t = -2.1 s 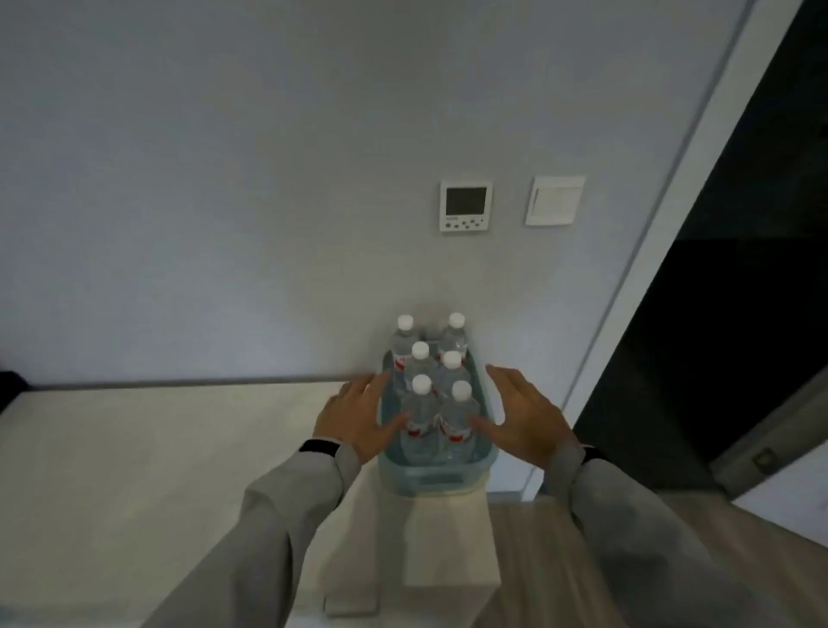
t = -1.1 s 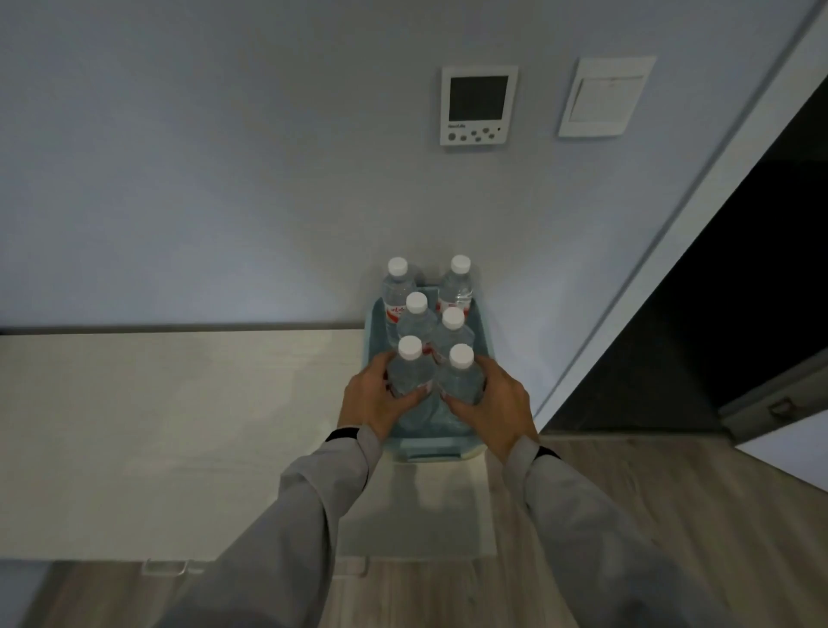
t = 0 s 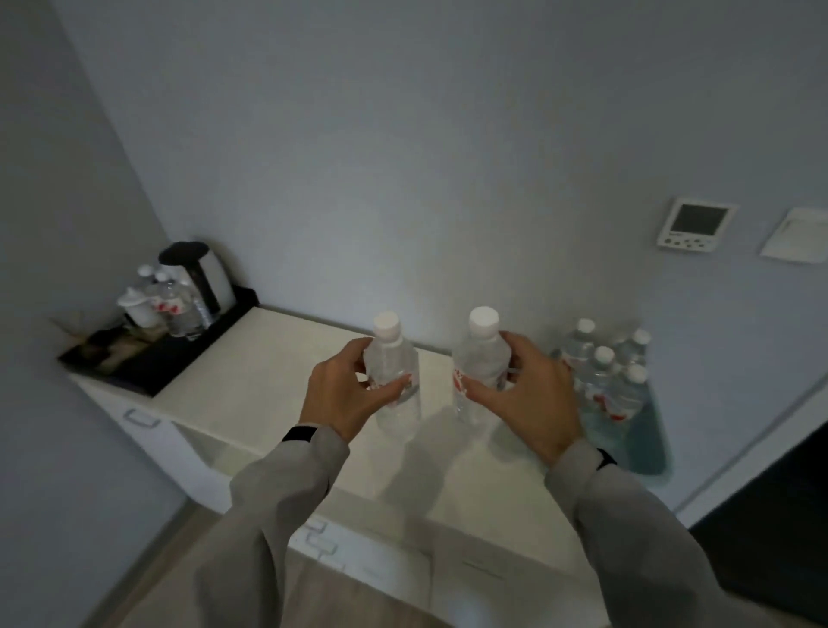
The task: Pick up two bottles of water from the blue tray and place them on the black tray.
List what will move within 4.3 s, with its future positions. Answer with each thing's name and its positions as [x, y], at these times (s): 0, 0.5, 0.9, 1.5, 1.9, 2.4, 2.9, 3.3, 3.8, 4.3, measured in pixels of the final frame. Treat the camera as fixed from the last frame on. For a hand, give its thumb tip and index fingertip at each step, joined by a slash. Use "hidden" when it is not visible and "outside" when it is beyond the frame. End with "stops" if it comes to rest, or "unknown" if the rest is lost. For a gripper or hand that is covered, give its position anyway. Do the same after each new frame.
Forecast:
clear water bottle with white cap and red label: [393, 373] [116, 367] [52, 308] [38, 269] [70, 283] [109, 300] [119, 300] stops
clear water bottle with white cap and red label: [480, 368] [192, 353] [116, 291] [81, 267] [86, 282] [127, 304] [137, 305] stops
left hand: [410, 385]/[385, 348] [139, 364]/[121, 332] [72, 312]/[56, 289] [57, 275]/[48, 255] [83, 291]/[80, 269] [115, 305]/[124, 287] [127, 303]/[128, 293] stops
right hand: [461, 381]/[484, 340] [183, 367]/[205, 320] [106, 303]/[125, 270] [77, 275]/[99, 250] [78, 285]/[115, 272] [119, 305]/[148, 298] [129, 307]/[158, 300] stops

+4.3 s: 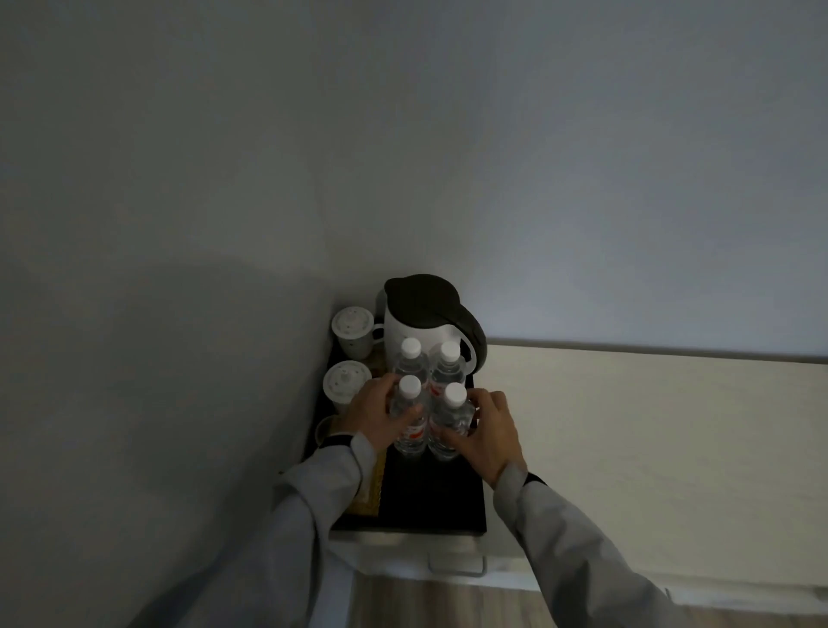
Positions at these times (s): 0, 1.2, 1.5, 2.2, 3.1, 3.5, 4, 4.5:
right hand: [436, 428]/[460, 398] [443, 419]/[458, 382] stops

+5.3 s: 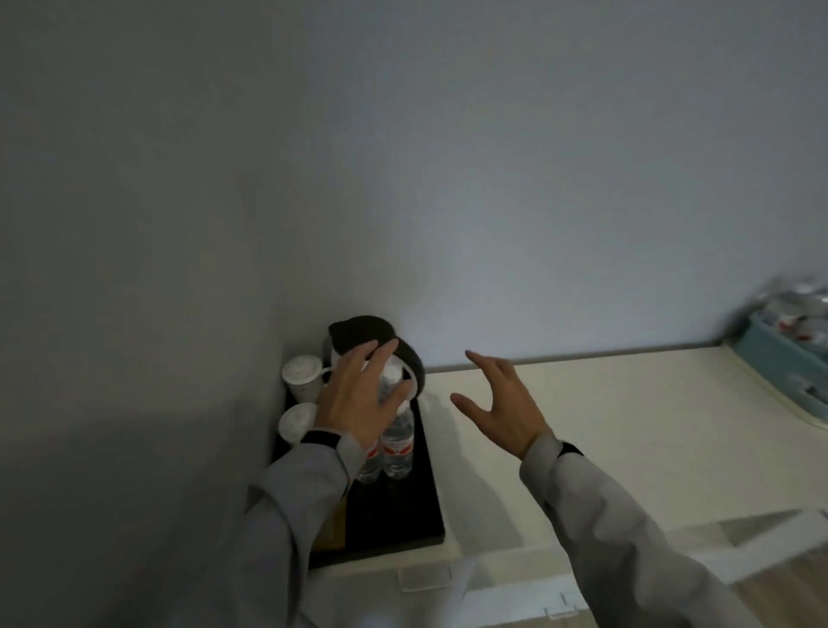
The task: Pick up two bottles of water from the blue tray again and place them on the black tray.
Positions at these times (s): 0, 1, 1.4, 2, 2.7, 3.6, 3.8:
left hand: [406, 381]/[391, 341] outside outside outside outside/[827, 308] outside outside
right hand: [454, 396]/[469, 353] outside outside outside outside outside outside

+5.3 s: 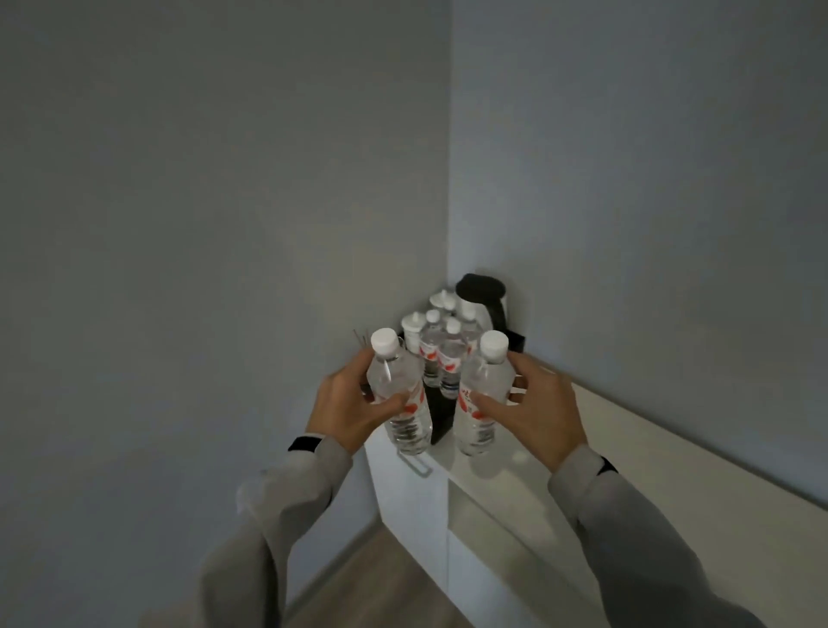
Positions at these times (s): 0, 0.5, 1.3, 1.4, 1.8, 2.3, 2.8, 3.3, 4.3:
clear water bottle with white cap and red label: [400, 392] [364, 321] [391, 333] [393, 335] [403, 346] [411, 349] stops
clear water bottle with white cap and red label: [484, 394] [424, 332] [430, 357] [430, 360] [434, 370] stops
left hand: [408, 397]/[393, 348] [366, 323]/[364, 287] [393, 333]/[401, 310] [397, 337]/[403, 311] [409, 347]/[409, 329] [417, 352]/[421, 332] [412, 340]/[420, 332] stops
right hand: [468, 399]/[485, 353] [405, 329]/[427, 299] [410, 345]/[438, 332] [411, 348]/[439, 336] [415, 359]/[441, 346] [415, 356]/[443, 348] [421, 368]/[445, 351] stops

